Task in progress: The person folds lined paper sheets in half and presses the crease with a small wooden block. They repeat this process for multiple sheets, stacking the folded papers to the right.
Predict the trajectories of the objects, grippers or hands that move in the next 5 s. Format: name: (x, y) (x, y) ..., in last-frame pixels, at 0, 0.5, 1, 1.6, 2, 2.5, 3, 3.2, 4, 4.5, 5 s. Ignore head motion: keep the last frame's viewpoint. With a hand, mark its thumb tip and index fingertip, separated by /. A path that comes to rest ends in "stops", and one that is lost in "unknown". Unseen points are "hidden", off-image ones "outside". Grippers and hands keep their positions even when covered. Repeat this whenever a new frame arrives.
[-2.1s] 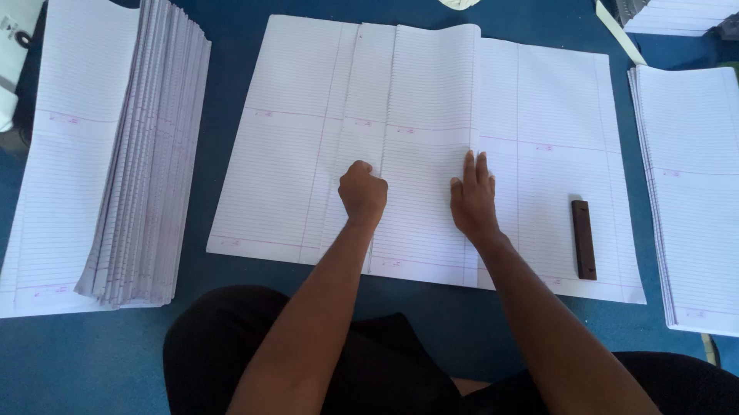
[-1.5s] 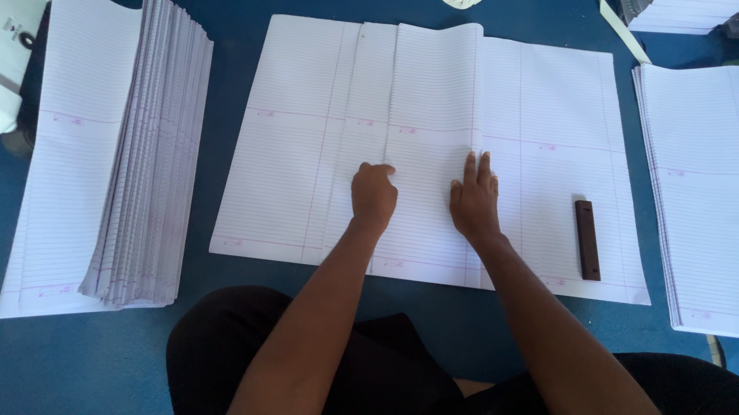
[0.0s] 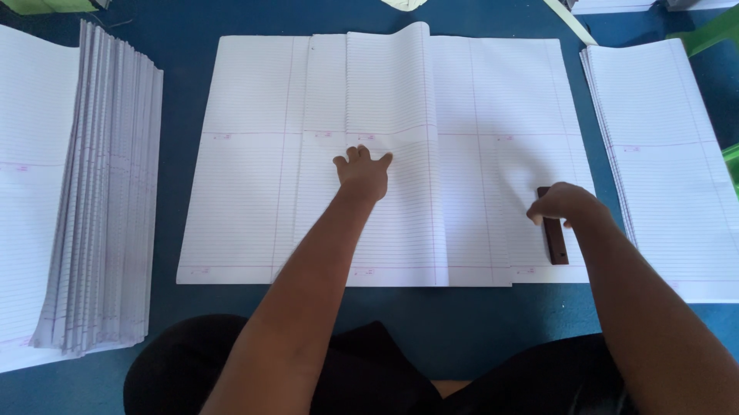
dark brown wooden block: (552, 226) (546, 211) (453, 157) (435, 181) (438, 156) (441, 123) (438, 89) (438, 78) (431, 50) (437, 87) (441, 129)
left hand: (370, 179)/(388, 154) (374, 179)/(389, 154) (371, 179)/(391, 153) (374, 180)/(390, 155) (373, 178)/(391, 155) (377, 175)/(391, 155) (380, 173)/(390, 153) (377, 177)/(388, 153) (376, 179)/(386, 149) (376, 176)/(381, 150) (370, 180)/(372, 170)
right hand: (534, 221)/(548, 214) (534, 216)/(550, 215) (464, 182)/(466, 163) (458, 195)/(432, 182) (456, 175)/(437, 157) (457, 143)/(439, 124) (449, 105)/(438, 93) (447, 94)/(438, 83) (440, 71)/(433, 55) (456, 104)/(439, 85) (462, 149)/(444, 125)

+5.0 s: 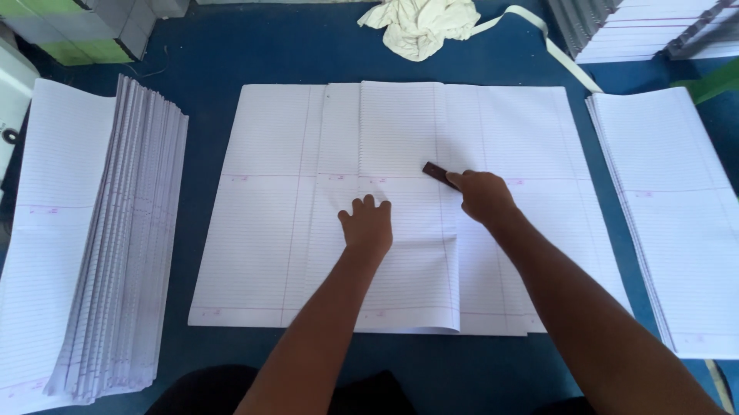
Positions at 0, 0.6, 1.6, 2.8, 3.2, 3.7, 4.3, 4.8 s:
dark brown wooden block: (448, 179) (459, 235) (472, 342) (548, 283) (570, 292) (578, 301) stops
white lined paper sheet: (406, 194) (408, 193) (404, 196) (407, 198) (407, 199) (408, 202) (419, 204) (450, 196)
left hand: (379, 227)/(381, 216) (383, 228)/(384, 220) (382, 261)/(386, 225) (377, 256)/(357, 237) (375, 254)/(354, 240) (378, 256)/(355, 241) (393, 262)/(371, 244) (406, 265)/(387, 248)
right hand: (470, 197)/(452, 173) (480, 240)/(456, 217) (490, 322)/(456, 305) (533, 272)/(527, 238) (554, 279)/(556, 261) (507, 258)/(512, 242) (467, 248)/(475, 254) (504, 237)/(509, 226)

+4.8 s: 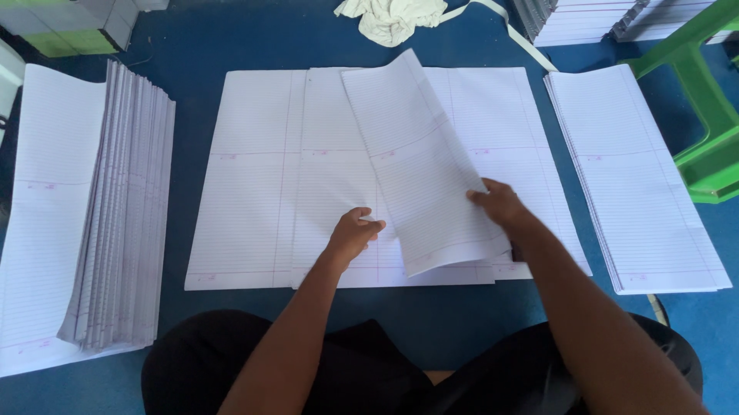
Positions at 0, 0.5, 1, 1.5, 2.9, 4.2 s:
white lined paper sheet: (421, 161) (516, 133) (607, 149) (634, 174) (627, 174) (627, 174)
white lined paper sheet: (360, 173) (360, 173) (360, 173) (360, 173) (360, 173) (384, 177)
left hand: (383, 223)/(366, 212) (382, 223)/(369, 214) (379, 222)/(367, 215) (378, 223)/(368, 217) (381, 224)/(371, 216) (296, 219)/(293, 229)
right hand: (470, 194)/(476, 187) (562, 167)/(573, 164) (662, 187)/(668, 185) (686, 212)/(703, 214) (622, 161)/(633, 139) (472, 210)/(478, 212)

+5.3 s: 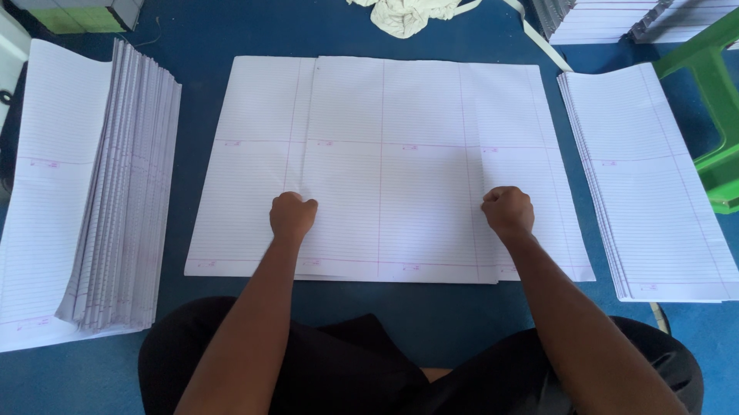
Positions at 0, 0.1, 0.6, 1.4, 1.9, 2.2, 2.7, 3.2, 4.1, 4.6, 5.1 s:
white lined paper sheet: (390, 164) (390, 163) (390, 164) (390, 163) (390, 163) (390, 161) (392, 162) (392, 162) (394, 155) (395, 139) (406, 30)
left hand: (311, 205)/(305, 212) (310, 205)/(306, 216) (312, 204)/(306, 214) (312, 204)/(305, 215) (312, 204)/(306, 215) (308, 194)/(300, 203) (309, 201)/(298, 214) (307, 203)/(304, 202) (329, 147)/(313, 155) (326, 134)/(322, 133) (324, 55)/(324, 50)
right hand: (486, 206)/(487, 202) (483, 205)/(486, 201) (479, 209)/(489, 203) (475, 210)/(493, 195) (474, 191)/(484, 200) (479, 192)/(479, 193) (482, 191)/(483, 193) (472, 199)/(483, 199) (474, 135)/(480, 143) (470, 126)/(472, 129) (501, 47)/(494, 54)

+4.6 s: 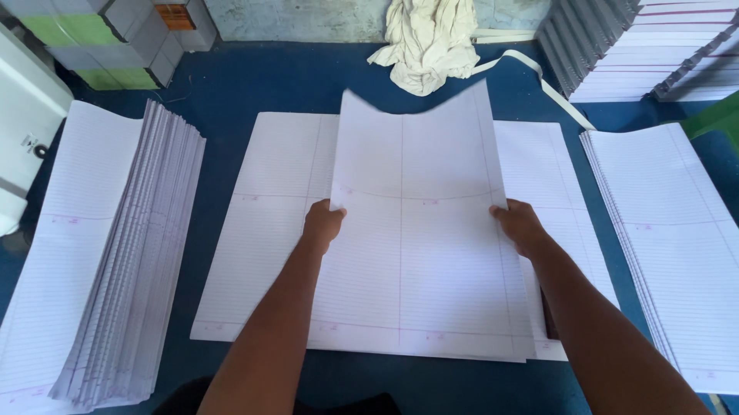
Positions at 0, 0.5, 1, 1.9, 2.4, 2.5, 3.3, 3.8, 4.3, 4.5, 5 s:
white lined paper sheet: (413, 217) (426, 123) (446, 81) (439, 93) (438, 136) (437, 158) (423, 234) (422, 233) (421, 233) (420, 234) (424, 239)
left hand: (343, 211)/(339, 208) (343, 150)/(344, 143) (346, 128)/(342, 115) (340, 141)/(348, 149) (335, 152)/(338, 174) (337, 163)/(338, 185) (338, 228)/(326, 218) (335, 228)/(322, 220) (330, 230)/(323, 221) (330, 232)/(324, 222) (331, 244)/(327, 249)
right hand: (492, 207)/(494, 208) (524, 143)/(516, 146) (558, 117)/(549, 102) (549, 129)/(541, 132) (543, 140)/(541, 150) (541, 155)/(538, 161) (504, 224)/(521, 224) (502, 225)/(523, 217) (504, 228)/(520, 215) (504, 224)/(517, 215) (518, 250)/(525, 260)

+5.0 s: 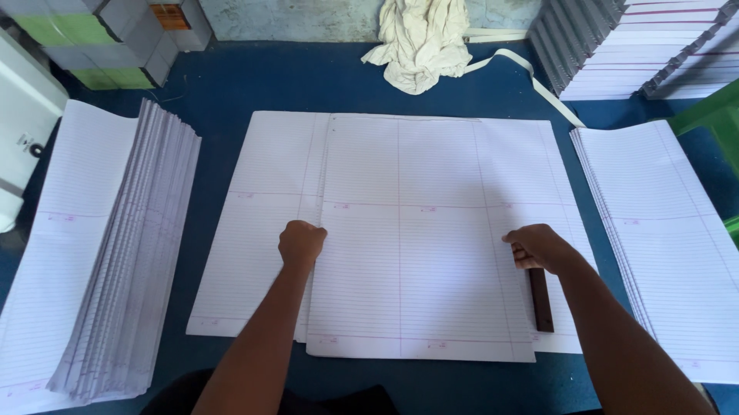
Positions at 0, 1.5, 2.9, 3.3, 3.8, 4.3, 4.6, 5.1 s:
white lined paper sheet: (413, 227) (430, 223) (405, 219) (403, 219) (402, 218) (397, 222) stops
left hand: (322, 233)/(319, 239) (355, 234)/(353, 241) (374, 227)/(363, 243) (366, 234)/(361, 241) (365, 230)/(361, 233) (354, 229)/(351, 234) (357, 234)/(340, 218) (354, 233)/(336, 216)
right hand: (503, 236)/(511, 247) (480, 211)/(486, 222) (366, 235)/(379, 249) (362, 238)/(376, 252) (417, 216)/(421, 216) (423, 221)/(436, 205) stops

